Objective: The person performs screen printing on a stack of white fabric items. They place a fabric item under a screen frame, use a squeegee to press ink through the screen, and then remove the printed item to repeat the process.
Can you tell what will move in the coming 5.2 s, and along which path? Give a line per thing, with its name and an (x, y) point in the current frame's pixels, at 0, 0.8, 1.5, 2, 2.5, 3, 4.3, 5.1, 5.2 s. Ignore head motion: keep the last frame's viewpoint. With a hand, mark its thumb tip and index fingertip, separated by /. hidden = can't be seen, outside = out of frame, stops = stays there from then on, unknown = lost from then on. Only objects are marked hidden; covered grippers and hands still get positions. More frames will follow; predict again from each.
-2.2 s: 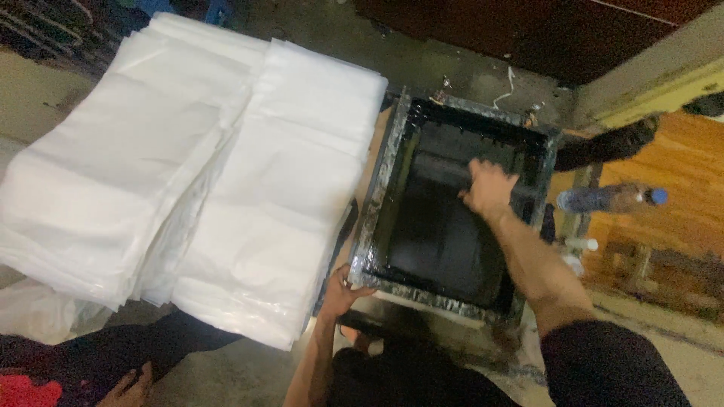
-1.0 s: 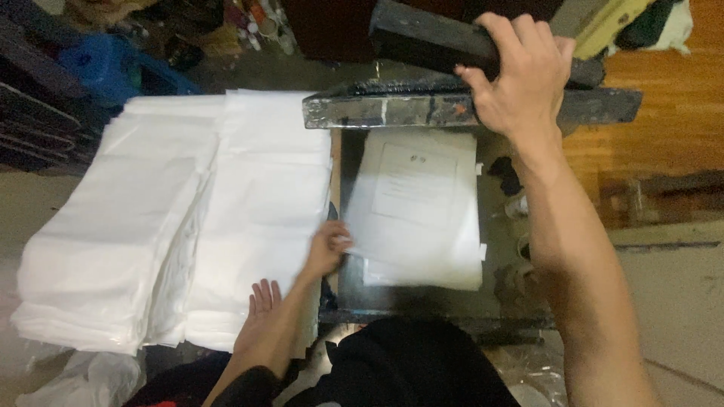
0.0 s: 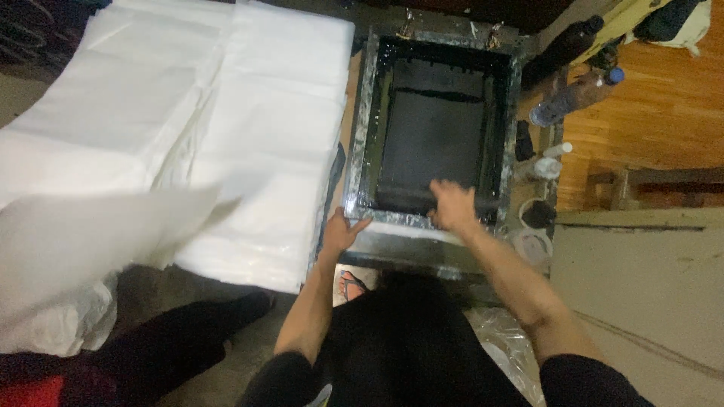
hinged screen printing frame: (436, 133) (417, 160) (458, 100) (461, 104) (427, 151) (425, 180) (455, 118) (426, 155) (428, 153)
black squeegee: (436, 200) (422, 206) (492, 53) (511, 30) (444, 193) (433, 156) (507, 49) (462, 188) (453, 194)
white fabric sheet: (413, 233) (413, 233) (400, 203) (267, 211) (13, 325) (13, 325) hidden hidden hidden
white fabric sheet: hidden hidden hidden (402, 270) (402, 270) (402, 270) (395, 227) (234, 219) (234, 219)
left hand: (369, 221)/(348, 215) (336, 233)/(325, 249) (360, 226)/(354, 225) (186, 216)/(190, 201) (359, 227)/(331, 211) (354, 266)/(335, 255) (365, 259)/(360, 254) (350, 234)/(331, 205) (363, 231)/(336, 211)
right hand: (431, 213)/(432, 184) (414, 217)/(416, 189) (483, 82)/(503, 38) (491, 61)/(526, 4) (433, 202)/(436, 174) (431, 166)/(431, 150) (502, 87)/(521, 41) (463, 189)/(468, 184) (442, 206)/(452, 184)

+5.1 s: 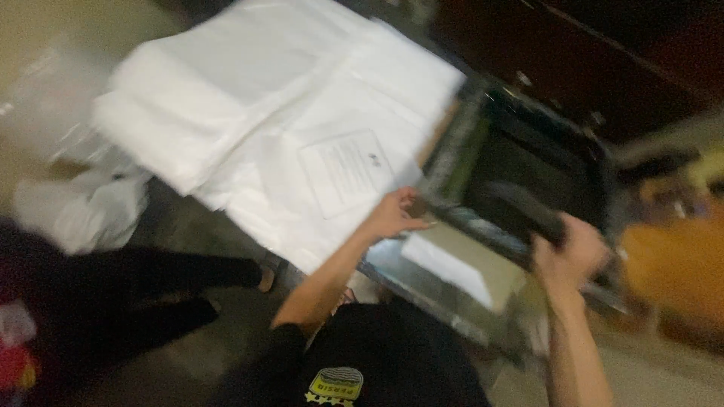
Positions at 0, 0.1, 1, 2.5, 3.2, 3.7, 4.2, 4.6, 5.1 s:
hinged screen printing frame: (526, 181) (521, 183) (488, 178) (529, 140) (463, 197) (482, 159) (480, 183) (482, 168) (535, 121)
black squeegee: (549, 224) (531, 229) (491, 200) (555, 167) (513, 133) (466, 214) (499, 165) (474, 209) (586, 127)
left hand: (423, 227)/(409, 196) (429, 231)/(405, 206) (408, 229)/(387, 211) (385, 190)/(383, 164) (380, 253)/(379, 228) (400, 220)/(386, 205) (388, 233)/(377, 214) (404, 212)/(384, 208) (407, 208)/(401, 191)
right hand: (548, 225)/(557, 222) (515, 236)/(534, 219) (480, 201)/(491, 184) (554, 179)/(574, 162) (497, 145)/(510, 124) (456, 228)/(465, 206) (494, 171)/(501, 156) (465, 213)/(474, 197) (573, 143)/(599, 113)

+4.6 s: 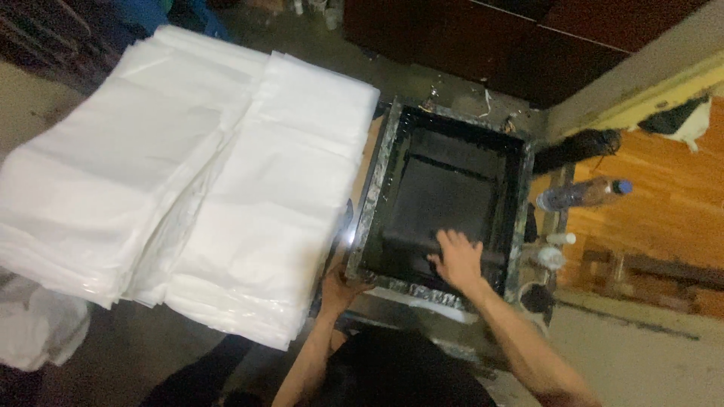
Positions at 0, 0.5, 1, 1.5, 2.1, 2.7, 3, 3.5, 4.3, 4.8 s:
hinged screen printing frame: (441, 206) (480, 184) (511, 174) (502, 189) (442, 194) (431, 220) (444, 194) (483, 168) (440, 200) (429, 200)
black squeegee: (443, 246) (533, 186) (574, 121) (555, 142) (446, 248) (445, 201) (453, 247) (529, 124) (462, 204) (424, 259)
white fabric sheet: (421, 305) (421, 305) (420, 264) (304, 242) (250, 218) (250, 218) (250, 218) hidden hidden hidden
white fabric sheet: hidden hidden hidden (417, 309) (417, 309) (417, 309) (417, 309) (414, 246) (212, 250) (212, 250)
left hand: (373, 273)/(352, 266) (376, 262)/(366, 242) (364, 295)/(355, 289) (216, 238)/(229, 228) (373, 269)/(354, 255) (359, 296)/(338, 283) (363, 251)/(336, 235) (365, 284)/(360, 281) (317, 252)/(307, 225) (357, 271)/(335, 254)
right hand: (436, 253)/(440, 233) (524, 202)/(543, 172) (544, 141)/(587, 118) (529, 157)/(567, 124) (435, 257)/(445, 232) (435, 210)/(442, 188) (450, 255)/(456, 239) (503, 139)/(538, 118) (463, 219)/(473, 203) (415, 272)/(419, 249)

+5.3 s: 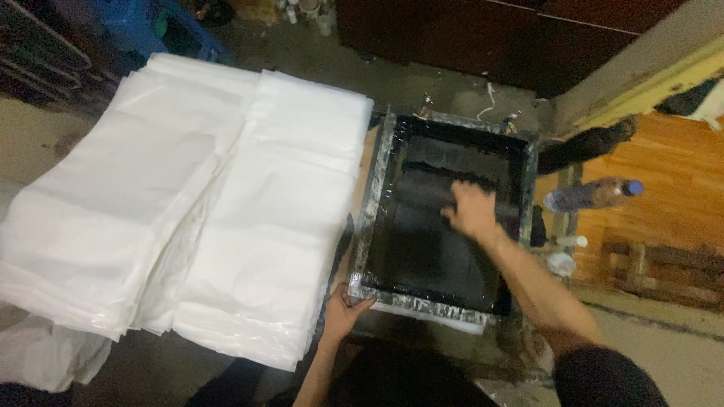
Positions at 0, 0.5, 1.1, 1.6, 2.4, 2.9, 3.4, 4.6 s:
hinged screen printing frame: (447, 217) (495, 182) hidden hidden (434, 228) (447, 199) (444, 206) (498, 143)
black squeegee: (458, 201) (539, 156) hidden hidden (463, 146) (450, 257) (450, 240) (540, 98)
white fabric sheet: (428, 319) (428, 319) (434, 268) (257, 238) (257, 238) (257, 238) (257, 238) hidden
white fabric sheet: hidden hidden hidden (433, 291) (433, 291) (433, 291) (433, 291) (425, 226)
left hand: (373, 299)/(354, 296) (380, 269)/(370, 241) (381, 297)/(379, 294) (174, 244)/(168, 223) (369, 311)/(360, 292) (381, 276)/(367, 263) (374, 299)/(352, 285) (381, 269)/(372, 261)
right hand: (445, 212)/(454, 186) (525, 170)/(546, 133) unknown

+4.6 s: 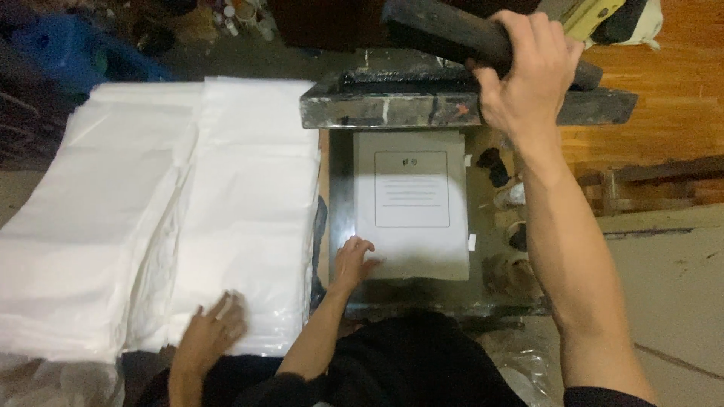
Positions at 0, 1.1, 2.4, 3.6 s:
hinged screen printing frame: (458, 99) (455, 94) (451, 94) (434, 177)
black squeegee: (489, 43) (485, 37) (488, 35) (447, 248)
white fabric sheet: (412, 206) (132, 303) hidden hidden
left hand: (379, 260)/(369, 255) (366, 236)/(343, 227) (371, 245)/(352, 243) (381, 279)/(357, 276)
right hand: (475, 67)/(494, 24) (456, 53)/(481, 10) (451, 51)/(481, 9) (446, 260)/(440, 235)

